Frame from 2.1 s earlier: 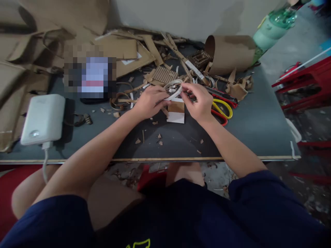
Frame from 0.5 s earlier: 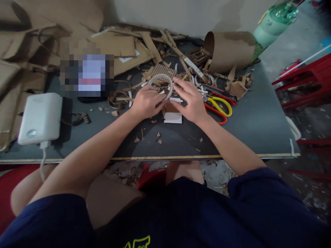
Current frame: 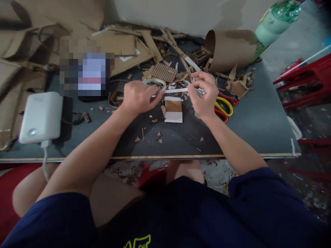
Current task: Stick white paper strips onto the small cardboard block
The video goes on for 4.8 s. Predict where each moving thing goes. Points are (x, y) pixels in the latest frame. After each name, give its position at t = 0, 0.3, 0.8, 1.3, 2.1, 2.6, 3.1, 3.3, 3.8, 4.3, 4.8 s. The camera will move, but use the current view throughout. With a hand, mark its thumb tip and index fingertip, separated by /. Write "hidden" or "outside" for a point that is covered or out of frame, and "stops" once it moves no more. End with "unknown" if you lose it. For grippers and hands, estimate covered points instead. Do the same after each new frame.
white tape roll: (154, 87) (157, 88) (158, 89) (161, 89) (155, 80) (142, 82) (133, 84) stops
white paper strip: (177, 90) (179, 90) (176, 98) (174, 98) (172, 96) (180, 84) (171, 88) (170, 88) (170, 89) (171, 87) (174, 88)
left hand: (161, 93)/(152, 97) (167, 97)/(156, 102) (168, 99)/(158, 102) (170, 101)/(163, 100) (166, 101)/(169, 95) (153, 85)/(146, 86) (169, 91)/(170, 88) (168, 91)/(168, 89) (167, 94)/(166, 95) stops
right hand: (189, 82)/(184, 87) (195, 79)/(187, 82) (173, 98)/(166, 86) (173, 98)/(171, 100) (169, 94)/(170, 97) (186, 83)/(181, 84) (174, 99)/(167, 92) (174, 99)/(168, 91) (173, 100)/(167, 94) (179, 100)/(168, 91) (180, 94)/(179, 79)

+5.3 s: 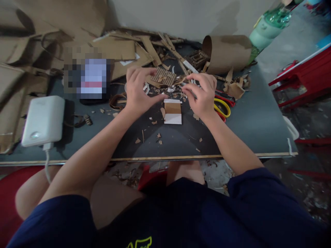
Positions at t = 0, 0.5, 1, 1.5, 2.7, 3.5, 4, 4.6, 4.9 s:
white paper strip: (179, 88) (175, 93) (172, 94) (171, 93) (171, 90) (172, 96) (171, 91) (171, 101) (172, 102)
left hand: (168, 97)/(158, 74) (174, 106)/(170, 93) (171, 94)/(169, 93) (170, 94)/(167, 93) (169, 90)/(166, 94) (168, 101)/(165, 98) (167, 88)/(163, 86) (165, 99)/(162, 103) (164, 102)/(161, 107)
right hand: (182, 90)/(179, 89) (177, 94)/(175, 96) (177, 94)/(175, 94) (173, 97)/(172, 97) (179, 91)/(173, 89) (177, 93)/(179, 97) (177, 92)/(179, 95) (178, 98)/(181, 102) (178, 100)/(181, 104)

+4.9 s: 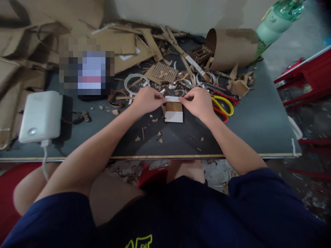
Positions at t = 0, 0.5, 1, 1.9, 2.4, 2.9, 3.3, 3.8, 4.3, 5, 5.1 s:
left hand: (165, 99)/(162, 104) (165, 100)/(163, 102) (165, 98)/(163, 100) (166, 97)/(162, 99) (165, 97)/(162, 99) (166, 97)/(162, 99) (166, 97)/(162, 99) (166, 96)/(162, 99) (120, 71)/(75, 56) (108, 71)/(75, 67) (109, 71)/(74, 67)

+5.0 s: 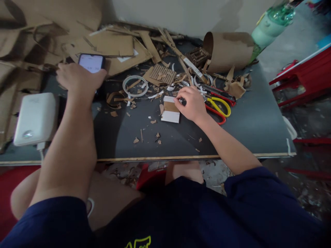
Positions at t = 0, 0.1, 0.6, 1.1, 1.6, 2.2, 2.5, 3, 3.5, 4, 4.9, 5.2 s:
white tape roll: (135, 85) (135, 85) (135, 85) (135, 85) (135, 85) (135, 85) (135, 85) (135, 85) (135, 85) (138, 88) (173, 86) (176, 86)
left hand: (106, 73)/(72, 69) (107, 73)/(71, 69) (142, 76)/(135, 59) (165, 94)/(164, 86) (162, 108)/(159, 105) (159, 95)/(159, 97) (167, 109)/(166, 109) (102, 75)/(67, 61) (106, 76)/(72, 66) (140, 102)/(138, 96) (170, 99)/(164, 97) (171, 100)/(166, 98)
right hand: (174, 99)/(176, 103) (176, 99)/(177, 102) (182, 102)/(180, 102) (174, 103)/(177, 103) (167, 114)/(169, 99) (172, 126)/(162, 93) (174, 123)/(165, 88) (172, 122)/(165, 89) (173, 122)/(164, 90) (173, 121)/(165, 87) (176, 96)/(174, 84) (179, 95)/(179, 77)

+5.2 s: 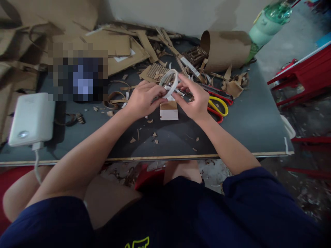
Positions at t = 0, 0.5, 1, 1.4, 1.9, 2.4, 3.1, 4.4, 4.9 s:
white tape roll: (169, 83) (152, 74) (155, 96) (153, 98) (153, 95) (154, 91) (151, 88) (136, 81) (136, 81)
white paper strip: hidden hidden hidden (165, 98) (167, 99) (167, 99) (166, 99) (173, 79) (161, 83)
left hand: (168, 99)/(163, 97) (160, 91)/(158, 91) (167, 102)/(160, 99) (164, 101)/(154, 104) (162, 99)/(157, 101) (164, 99)/(158, 102) (166, 101)/(161, 105) (165, 85)/(165, 96) (153, 80)/(147, 90)
right hand: (175, 93)/(175, 76) (174, 95)/(171, 94) (167, 99)/(164, 94) (170, 96)/(170, 97) (167, 100)/(162, 84) (168, 97)/(165, 83) (165, 99)/(167, 103) (181, 84)/(176, 67) (178, 87)/(170, 81)

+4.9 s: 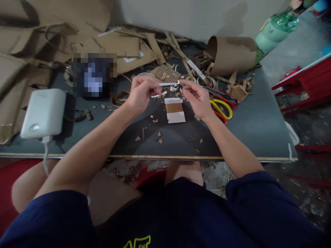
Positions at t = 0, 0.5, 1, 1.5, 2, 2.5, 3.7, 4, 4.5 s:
white paper strip: (169, 84) (174, 93) (174, 95) (172, 101) stops
left hand: (162, 81)/(155, 90) (166, 94)/(161, 100) (167, 96)/(163, 104) (163, 102)/(160, 108) (164, 104)/(162, 110) stops
right hand: (185, 89)/(177, 82) (189, 83)/(189, 93) (180, 92)/(180, 96) (178, 98)/(181, 102) (179, 101)/(181, 104) stops

